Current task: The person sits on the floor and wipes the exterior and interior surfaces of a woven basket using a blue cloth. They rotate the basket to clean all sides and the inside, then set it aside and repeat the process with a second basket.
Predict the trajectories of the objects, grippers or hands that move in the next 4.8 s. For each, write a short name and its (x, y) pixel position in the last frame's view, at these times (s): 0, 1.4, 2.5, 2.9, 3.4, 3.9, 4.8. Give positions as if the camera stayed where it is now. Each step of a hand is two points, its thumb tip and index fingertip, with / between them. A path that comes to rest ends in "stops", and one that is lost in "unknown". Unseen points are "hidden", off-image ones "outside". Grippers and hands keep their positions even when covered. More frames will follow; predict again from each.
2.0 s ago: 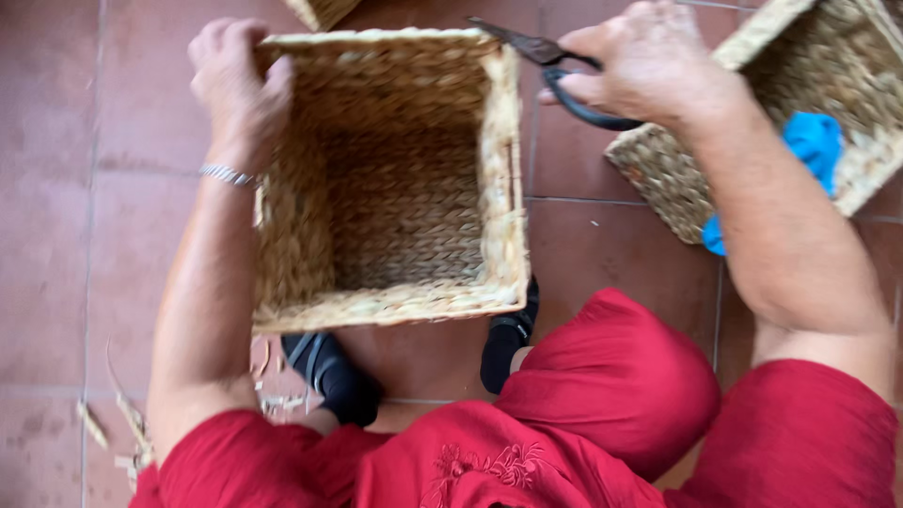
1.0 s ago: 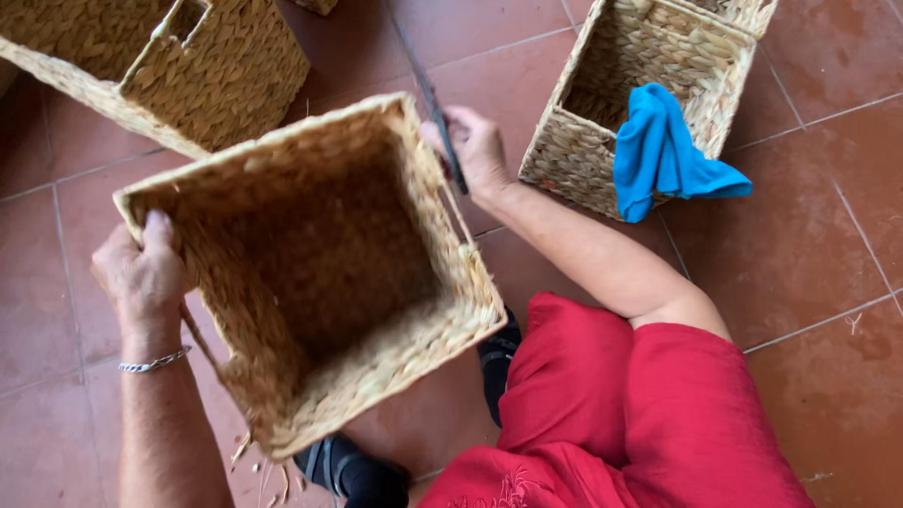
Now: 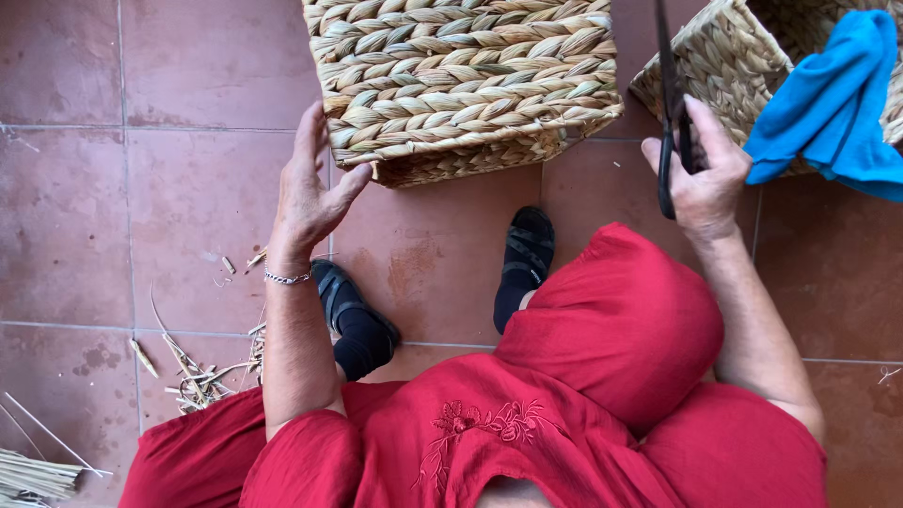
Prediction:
square woven basket: (463, 82) (457, 91) (444, 67) (429, 55) (454, 63) (437, 40) (428, 44)
black scissors: (672, 113) (600, 167) (613, 211) (613, 237) stops
blue cloth: (832, 110) (832, 110) (832, 110) (832, 110) (840, 82) (410, 130) outside
left hand: (367, 170)/(318, 103) (468, 160)/(488, 122) (383, 150)/(418, 133) (364, 147)/(397, 123) (518, 226)/(535, 203) (449, 186)/(392, 128) (446, 166)/(348, 121)
right hand: (647, 141)/(679, 104) (623, 203)/(616, 152) (626, 251)/(636, 236) (762, 142)/(889, 85) (849, 48)/outside (404, 196)/(352, 150) outside

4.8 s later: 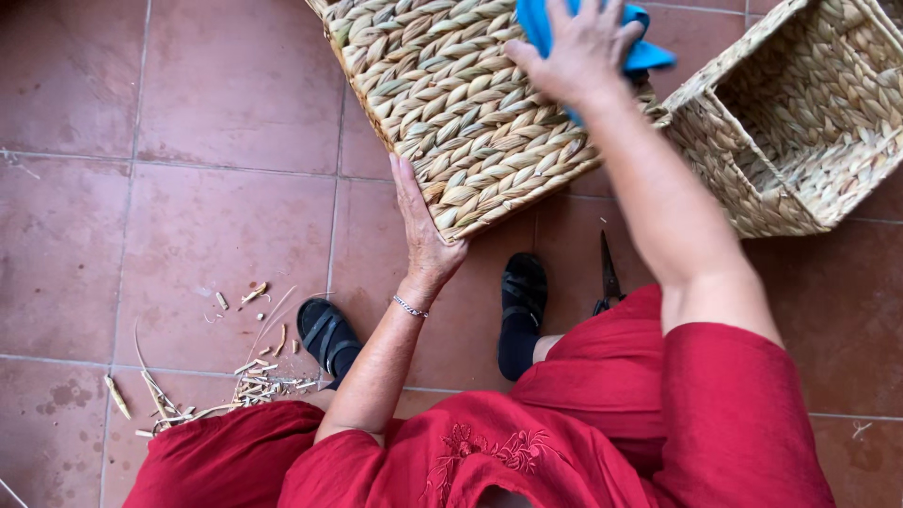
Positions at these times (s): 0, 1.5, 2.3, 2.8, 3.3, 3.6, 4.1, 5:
square woven basket: (473, 102) (474, 88) (488, 94) (507, 125) (491, 124) (491, 82) (476, 91) (382, 148)
blue cloth: (586, 35) (484, 11) (473, 171) (566, 154) (641, 125) (506, 190) (670, 103) (531, 193)
left hand: (476, 207)/(396, 160) (475, 211)/(401, 169) (458, 212)/(398, 174) (475, 212)/(408, 173) (481, 236)/(392, 165) (445, 195)/(398, 152) (483, 229)/(460, 171) (328, 186)/(257, 114)
right hand: (514, 43)/outside (492, 19)/outside (511, 194)/(478, 180) (589, 175)/(572, 147) (618, 94)/(606, 57) (539, 197)/(510, 177) (654, 103)/(651, 55) (539, 215)/(513, 188)

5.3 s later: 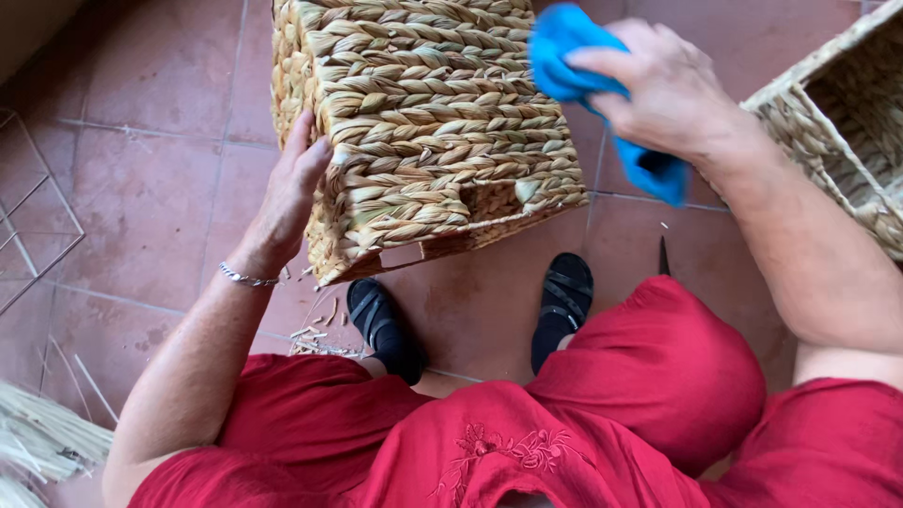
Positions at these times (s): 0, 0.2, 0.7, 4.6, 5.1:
square woven basket: (423, 134) (417, 132) (390, 136) (464, 144) (449, 143)
blue cloth: (593, 85) (379, 61) (604, 88) (578, 156) (558, 89)
left hand: (335, 145)/(312, 98) (362, 162)/(304, 93) (303, 131)/(280, 89) (343, 81)/(341, 84) (349, 93)/(345, 64)
right hand: (595, 101)/(573, 66) (451, 94)/(395, 65) (609, 88)/(586, 69) (616, 170)/(564, 156) (588, 107)/(548, 89)

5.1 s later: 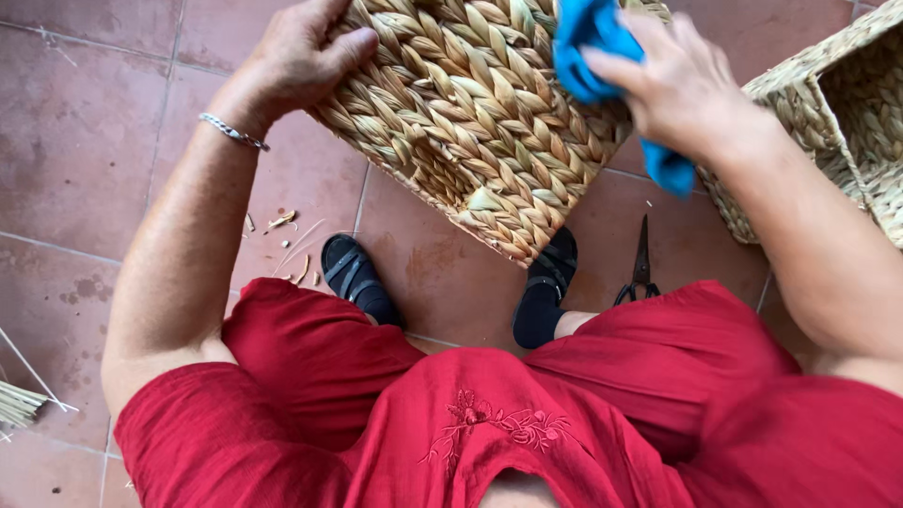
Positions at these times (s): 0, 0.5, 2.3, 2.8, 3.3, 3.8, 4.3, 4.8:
square woven basket: (480, 113) (480, 112) (441, 91) (429, 96) (432, 100) (433, 81) (420, 91) (431, 82)
blue cloth: (604, 68) (668, 76) (542, 157) (591, 63) (594, 67) (532, 132) (539, 64) (502, 74)
left hand: (375, 41)/(373, 5) outside/(370, 3) (426, 1)/outside (413, 16)/(409, 3) (455, 44)/(456, 40) (388, 21)/outside (358, 133)/(380, 133) (374, 96)/(392, 84)
right hand: (632, 91)/(595, 66) (665, 79)/(662, 14) (585, 191)/(541, 158) (617, 84)/(595, 36) (618, 91)/(593, 42) (580, 169)/(530, 136) (568, 87)/(530, 46) (525, 108)/(490, 69)

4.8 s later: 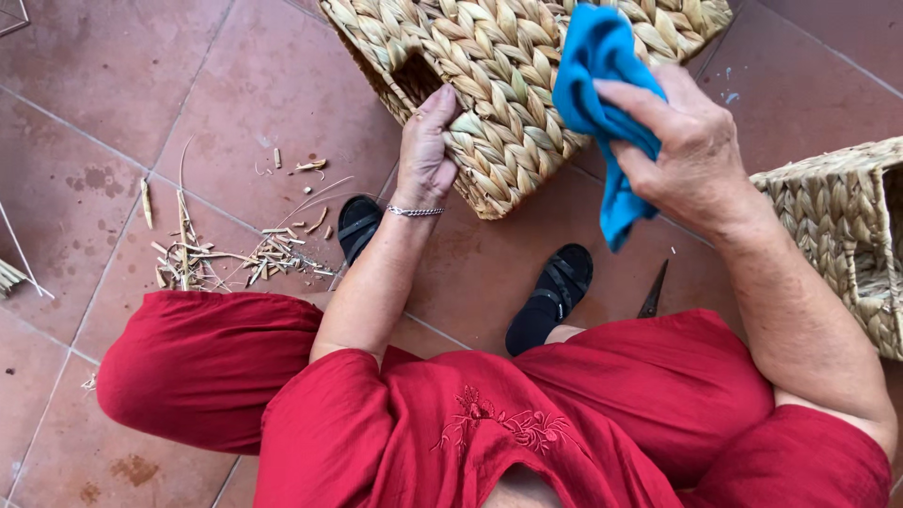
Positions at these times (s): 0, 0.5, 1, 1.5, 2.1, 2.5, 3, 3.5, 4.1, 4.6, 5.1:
square woven basket: (508, 85) (530, 78) (502, 72) (509, 60) (486, 62) (494, 62) (547, 105) (488, 75) (485, 78) (548, 99) (529, 104)
blue cloth: (604, 106) (536, 215) (597, 108) (620, 102) (703, 104) (577, 162) (749, 119) (564, 115) (708, 83) (787, 184) (555, 150)
left hand: (445, 88)/(465, 77) (481, 114)/(485, 90) (468, 125)/(472, 98) (396, 43)/(425, 34) (469, 160)/(490, 116) (511, 177)/(506, 141) outside (306, 5)/outside (305, 7)/outside outside (464, 99)/(510, 97)
right hand: (617, 145)/(595, 100) (586, 242)/(535, 221) (623, 150)/(586, 107) (632, 154)/(607, 102) (704, 97)/(705, 54) (610, 191)/(595, 152) (774, 79)/(780, 58) (606, 151)/(555, 120) (715, 61)/(720, 21) (793, 189)/(822, 127) (588, 189)/(543, 160)

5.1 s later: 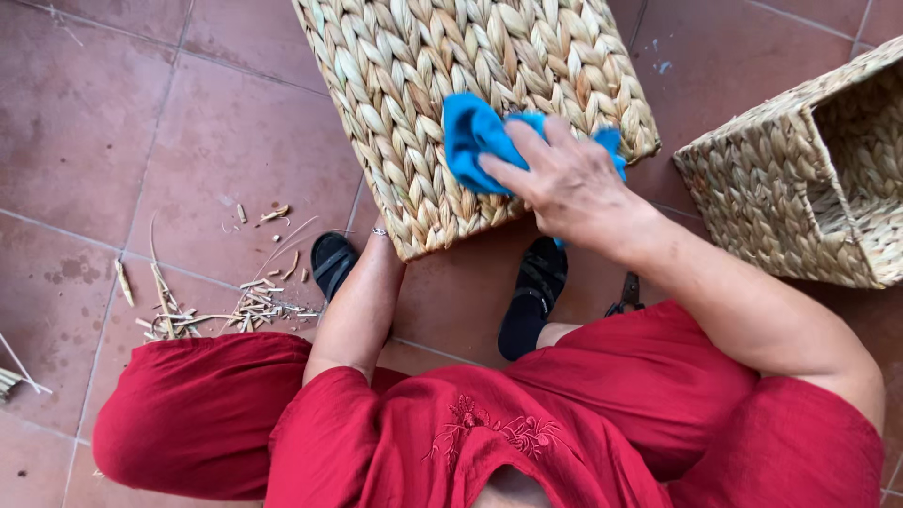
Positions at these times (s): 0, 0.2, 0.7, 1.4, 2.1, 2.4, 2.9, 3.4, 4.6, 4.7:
square woven basket: (473, 102) (478, 100) (458, 96) (449, 79) (471, 44) (483, 49) (484, 69) (482, 100) (478, 101) (462, 97)
blue cloth: (494, 144) (550, 227) (554, 69) outside (593, 150) (341, 37) (508, 230) (627, 97) (686, 85) (652, 64)
left hand: (408, 107)/(454, 98) (409, 107)/(455, 100) (408, 107)/(451, 102) (402, 105)/(440, 99) (328, 80)/(384, 51) (343, 74)/(375, 65) (340, 71)/(381, 47) (354, 89)/(383, 85) (397, 117)/(446, 104) (406, 110)/(452, 101)
right hand: (533, 176)/(483, 155) (610, 244)/(552, 229) (595, 115)/(540, 70) outside (622, 171)/(577, 138) (408, 79)/(344, 43) (574, 240)/(516, 232) (654, 145)/(628, 111) (679, 80)/(676, 26) (661, 80)/(647, 32)

